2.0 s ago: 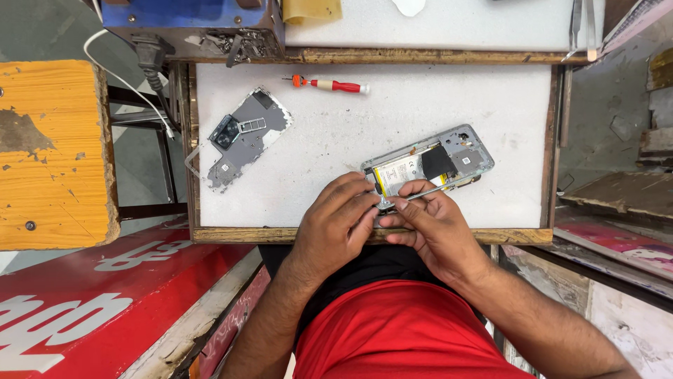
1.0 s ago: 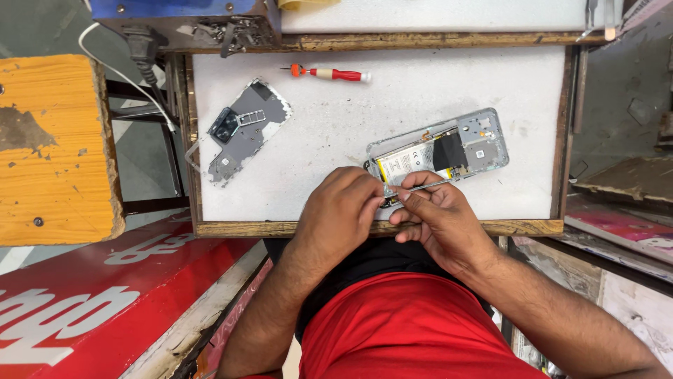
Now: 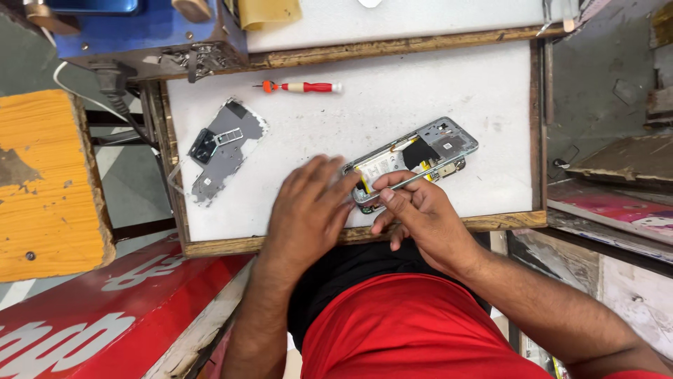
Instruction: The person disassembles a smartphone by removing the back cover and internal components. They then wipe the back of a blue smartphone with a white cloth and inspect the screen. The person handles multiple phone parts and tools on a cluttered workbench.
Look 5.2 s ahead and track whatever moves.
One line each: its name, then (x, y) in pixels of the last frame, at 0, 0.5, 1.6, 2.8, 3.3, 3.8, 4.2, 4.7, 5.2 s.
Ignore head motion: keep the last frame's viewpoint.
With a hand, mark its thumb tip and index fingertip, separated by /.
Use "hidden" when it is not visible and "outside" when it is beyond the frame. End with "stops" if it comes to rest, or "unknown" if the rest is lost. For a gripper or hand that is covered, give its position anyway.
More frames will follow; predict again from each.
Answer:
grey phone housing frame: (410, 161) (399, 129) (397, 126) (365, 134) (228, 158) (234, 147) (231, 154) stops
opened phone with exposed battery: (406, 173) (406, 173) (406, 173) (406, 173) (406, 173) (409, 167) (409, 159) stops
left hand: (344, 201)/(349, 170) (343, 170)/(343, 148) (342, 168)/(337, 139) (308, 164)/(301, 140) (191, 198)/(164, 176) (242, 188)/(198, 136) (349, 224)/(345, 172) (378, 204)/(378, 177) (383, 196)/(379, 176)
right hand: (389, 194)/(376, 189) (443, 153)/(442, 140) (442, 243)/(435, 229) (498, 293)/(496, 290) (488, 154)/(490, 144) (447, 187)/(456, 135) (443, 172)/(459, 126) (455, 153)/(453, 131) (444, 157)/(440, 140)

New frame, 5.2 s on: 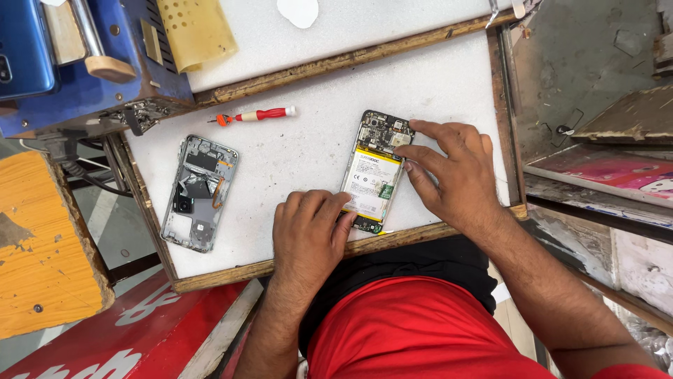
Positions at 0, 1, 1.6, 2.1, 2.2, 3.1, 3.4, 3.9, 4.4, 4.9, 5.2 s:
opened phone with exposed battery: (375, 172) (375, 172) (375, 172) (375, 172) (375, 172) (380, 172) (378, 169) (196, 202) (200, 208) stops
blue smartphone: (21, 37) (21, 37) (21, 37) (21, 37) (21, 37) (21, 37) (21, 37) (21, 37) (21, 37) outside outside
left hand: (353, 216)/(345, 197) (384, 169)/(396, 151) (397, 168)/(399, 156) (370, 194)/(374, 175) (377, 207)/(373, 185) (398, 202)/(387, 183) (391, 209)/(385, 175) (220, 228)/(193, 209) (76, 113)/outside (62, 96)/outside outside
right hand: (410, 167)/(402, 151) (436, 152)/(423, 130) (440, 148)/(424, 132) (433, 162)/(412, 147) (433, 163)/(410, 148) (423, 164)/(413, 151) (432, 161)/(418, 146) (430, 162)/(417, 154) stops

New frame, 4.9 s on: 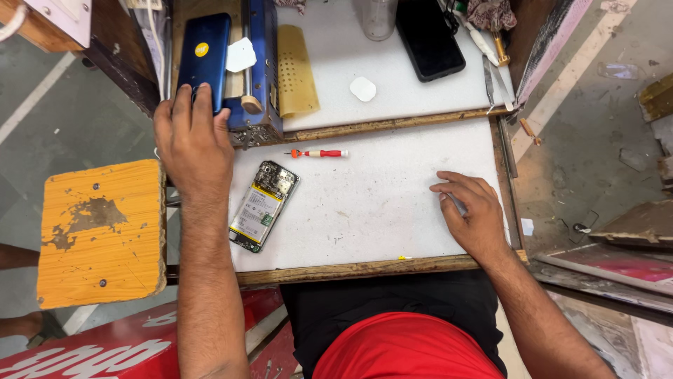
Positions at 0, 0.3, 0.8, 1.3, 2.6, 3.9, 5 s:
blue smartphone: (204, 63) (187, 85) (411, 195) (411, 204) (409, 210) (415, 208) (416, 208)
white plastic pry card: (241, 55) (192, 47) (433, 174) (400, 213) (403, 223) (413, 221) (416, 222)
left hand: (221, 112)/(201, 92) (133, 106)/(148, 99) (361, 175)/(371, 173) (397, 218)/(391, 203) (385, 219)/(390, 208) (394, 213)/(397, 207) (394, 215)/(398, 210)
right hand: (444, 199)/(435, 191) (444, 199)/(433, 192) (478, 190)/(442, 167) (439, 182)/(424, 190) (432, 194)/(422, 203) stops

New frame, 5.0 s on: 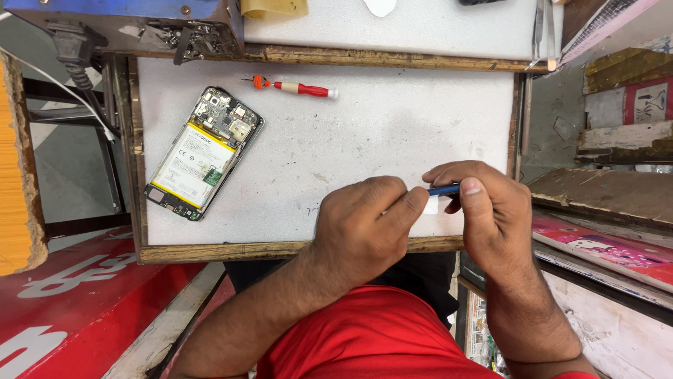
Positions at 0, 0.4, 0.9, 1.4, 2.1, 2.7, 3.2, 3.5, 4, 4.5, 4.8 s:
blue smartphone: (442, 191) (446, 190) (444, 188) (446, 189) (444, 191) (438, 191) (443, 190) (427, 191) (424, 177) (477, 161) (481, 180)
white plastic pry card: (430, 204) (435, 202) (438, 201) (436, 202) (435, 204) (433, 205) (432, 202) (403, 205) (362, 180) (423, 190) (467, 197)
left hand: (409, 195)/(419, 191) (418, 190)/(430, 184) (413, 195)/(425, 188) (420, 193)/(429, 184) (415, 189)/(426, 184) (405, 195)/(419, 188) (418, 191)/(426, 186) (385, 201)/(394, 193) (358, 186)/(358, 172) (455, 173)/(463, 152) (456, 197)/(459, 184)
right hand: (471, 174)/(439, 182) (471, 178)/(440, 182) (466, 175)/(437, 181) (469, 175)/(436, 181) (465, 178)/(433, 184) (460, 179)/(431, 183) (463, 180)/(430, 183) (468, 171)/(436, 179) (498, 155)/(467, 169) (427, 187)/(507, 154) (423, 193)/(497, 179)

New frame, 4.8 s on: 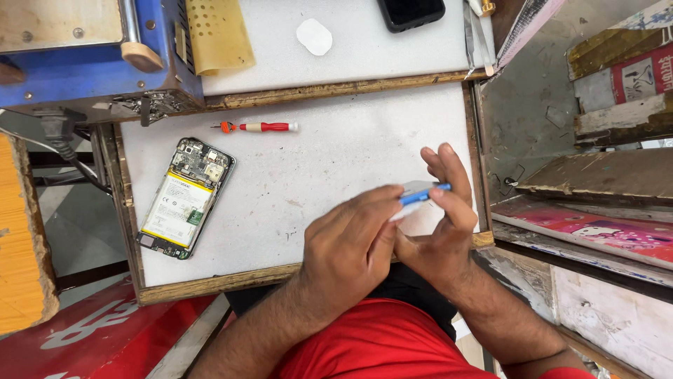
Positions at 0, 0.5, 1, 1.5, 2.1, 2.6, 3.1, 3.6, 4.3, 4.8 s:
blue smartphone: (420, 194) (410, 200) (415, 207) stops
white plastic pry card: (404, 213) (412, 228) (392, 254) (418, 250) (433, 250) (421, 242) (381, 230) (377, 229) (393, 245) (432, 241)
left hand: (397, 214)/(392, 203) (402, 229)/(393, 221) (382, 256)/(381, 239) (401, 251)/(407, 235) (420, 253)/(421, 238) (398, 244)/(405, 229) (366, 231)/(373, 219) (362, 231)/(368, 224) (382, 258)/(376, 253) (423, 259)/(416, 250)
right hand: (381, 211)/(432, 192) (372, 228)/(441, 215) (379, 228)/(450, 221) (388, 227)/(451, 222) (393, 227)/(451, 227) (383, 231)/(450, 224) (438, 227)/(452, 218) (448, 223)/(462, 223) (454, 225)/(466, 224) (473, 239)/(461, 230)

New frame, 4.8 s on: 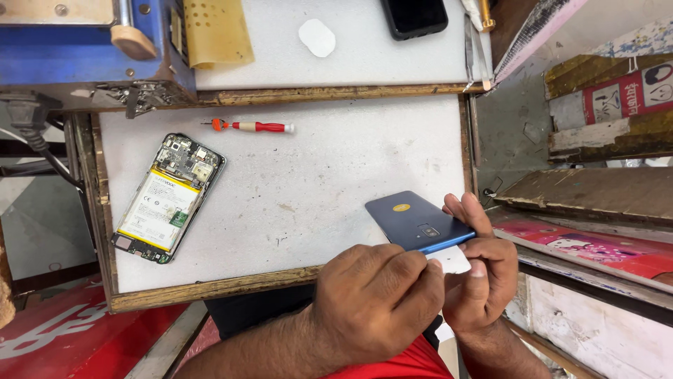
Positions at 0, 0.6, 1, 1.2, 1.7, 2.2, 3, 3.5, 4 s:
white plastic pry card: (448, 261) (398, 253) (445, 282) (436, 277) (424, 273) (383, 243) (407, 257) (409, 256) (390, 289)
left hand: (438, 279)/(431, 269) (378, 275)/(385, 261) (424, 295)/(431, 285) (426, 293)/(434, 282) (414, 292)/(414, 270) (379, 256)/(385, 249) (385, 259)/(391, 258) (390, 258)/(395, 256) (368, 288)/(370, 288)
right hand: (481, 258)/(467, 247) (480, 254)/(473, 248) (472, 257)/(468, 253) (475, 269)/(460, 258) (465, 274)/(445, 266) (468, 258)/(458, 251) (469, 251)/(471, 249) (473, 249)/(476, 248) (466, 250)/(471, 254)

